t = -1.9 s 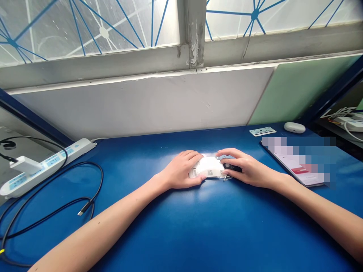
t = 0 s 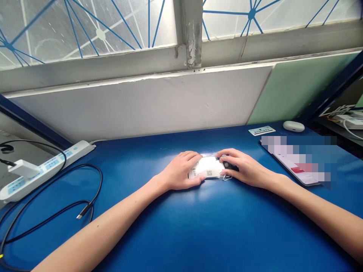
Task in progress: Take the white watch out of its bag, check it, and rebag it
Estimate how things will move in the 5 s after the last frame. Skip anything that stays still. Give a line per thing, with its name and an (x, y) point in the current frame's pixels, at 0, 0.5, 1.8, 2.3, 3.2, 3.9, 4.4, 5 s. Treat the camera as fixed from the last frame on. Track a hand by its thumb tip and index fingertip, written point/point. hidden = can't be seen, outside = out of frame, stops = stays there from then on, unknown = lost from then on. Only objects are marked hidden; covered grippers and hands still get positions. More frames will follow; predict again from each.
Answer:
white wristwatch: (219, 163) (220, 163) (221, 164) (220, 162) (218, 153) (225, 149) (207, 148) (206, 148)
clear plastic bag with white card: (208, 168) (208, 168) (207, 168) (208, 168) (209, 169) (222, 172) stops
left hand: (204, 178)/(206, 161) (204, 178)/(204, 159) (203, 177)/(205, 160) (203, 177)/(204, 160) (202, 174)/(200, 144) (206, 156)/(213, 161) (217, 155)/(225, 165) (214, 155)/(226, 167)
right hand: (222, 171)/(220, 167) (226, 169)/(223, 164) (224, 173)/(219, 163) (225, 167)/(218, 162) (231, 155)/(221, 148) (216, 150)/(216, 147) (210, 126)/(205, 142) (206, 124)/(191, 137)

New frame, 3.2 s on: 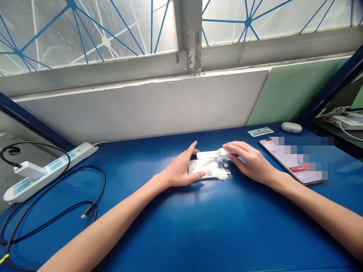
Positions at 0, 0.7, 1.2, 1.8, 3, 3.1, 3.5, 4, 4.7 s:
white wristwatch: (218, 153) (225, 149) (208, 148) stops
clear plastic bag with white card: (209, 169) (222, 172) stops
left hand: (203, 175)/(201, 145) (207, 157)/(214, 161) (217, 155)/(225, 165) (214, 156)/(226, 167) (212, 159)/(225, 165) (211, 159)/(224, 166) (210, 159)/(223, 166) (212, 158)/(222, 168) (217, 160)/(221, 164)
right hand: (231, 156)/(222, 148) (216, 151)/(216, 148) (210, 128)/(205, 143) (206, 126)/(192, 138) (205, 131)/(192, 137) (206, 131)/(192, 137) (206, 129)/(193, 136) (207, 130)/(194, 136) (207, 128)/(196, 134)

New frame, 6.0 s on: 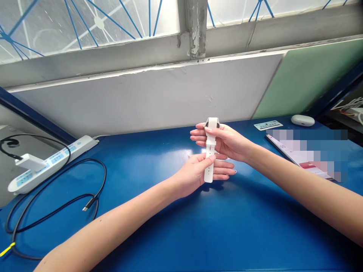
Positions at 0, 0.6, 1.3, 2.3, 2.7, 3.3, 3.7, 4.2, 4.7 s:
white wristwatch: (211, 144) (213, 146) (212, 143) (209, 143) (214, 146) (212, 146) (207, 135) (219, 155) (225, 153)
clear plastic bag with white card: (227, 167) (227, 167) (227, 167) (227, 167) (227, 167) (227, 167) (227, 167) (227, 167) (215, 166)
left hand: (222, 154)/(230, 159) (223, 160)/(231, 162) (212, 147)/(229, 156) (217, 149)/(224, 155) (221, 155)/(232, 168) (220, 149)/(226, 166) (212, 141)/(214, 151) (209, 160)/(210, 157) (216, 177)/(213, 157)
right hand: (204, 128)/(198, 127) (207, 132)/(196, 131) (215, 121)/(200, 123) (202, 126)/(195, 131) (207, 121)/(194, 128) (209, 120)/(193, 129) (207, 126)/(198, 128) (227, 161)/(219, 154) (230, 155)/(227, 153)

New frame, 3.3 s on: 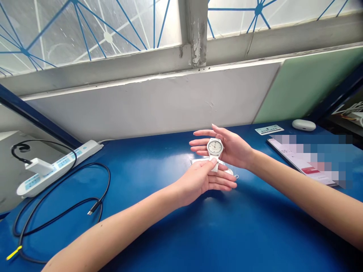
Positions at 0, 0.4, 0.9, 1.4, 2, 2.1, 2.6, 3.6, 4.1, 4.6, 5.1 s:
white wristwatch: (214, 150) (209, 140) (221, 159) (227, 157) (229, 158) (227, 160) (223, 162) (223, 163) hidden hidden hidden
left hand: (222, 154)/(228, 171) (214, 146)/(216, 156) (212, 164)/(212, 161) (218, 181)/(215, 161) (216, 174)/(212, 157) stops
right hand: (211, 125)/(195, 134) (209, 131)/(200, 133) (229, 166)/(221, 158) (232, 160)/(229, 157) (236, 160)/(229, 157) (234, 164)/(224, 159) (232, 165)/(222, 161) (232, 170)/(222, 167) (227, 178)/(218, 166) (228, 172)/(220, 163) (228, 171)/(218, 165)

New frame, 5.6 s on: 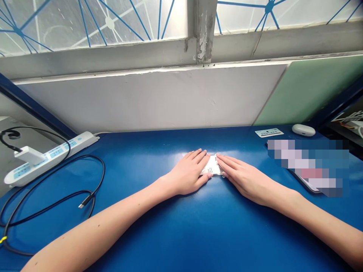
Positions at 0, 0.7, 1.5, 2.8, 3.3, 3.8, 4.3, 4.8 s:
clear plastic bag with white card: (212, 166) (209, 165) (214, 169) (223, 172) (220, 173) (219, 169) stops
left hand: (212, 176)/(211, 157) (213, 177)/(206, 152) (215, 181)/(213, 162) (211, 182)/(213, 153) (214, 182)/(215, 157) (209, 173)/(209, 155) (208, 172)/(211, 156) (212, 184)/(210, 153)
right hand: (225, 175)/(214, 162) (222, 174)/(212, 162) (227, 166)/(216, 159) (232, 163)/(224, 150) (228, 183)/(217, 153) (225, 175)/(218, 151) stops

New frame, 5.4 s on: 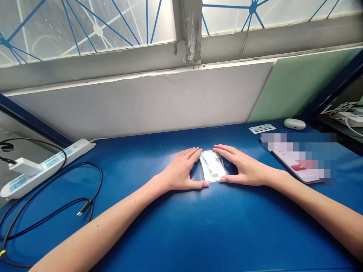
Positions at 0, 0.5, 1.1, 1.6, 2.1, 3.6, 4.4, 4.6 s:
left hand: (208, 188)/(205, 151) (208, 187)/(205, 151) (208, 187)/(204, 151) (207, 184)/(202, 150) (208, 184)/(203, 151) (209, 182)/(208, 153) (208, 176)/(202, 155) (209, 181)/(201, 154)
right hand: (223, 181)/(213, 149) (225, 180)/(216, 148) (224, 180)/(216, 148) (224, 179)/(216, 147) (223, 178)/(216, 146) (226, 173)/(217, 152) (231, 174)/(220, 151) (231, 175)/(220, 152)

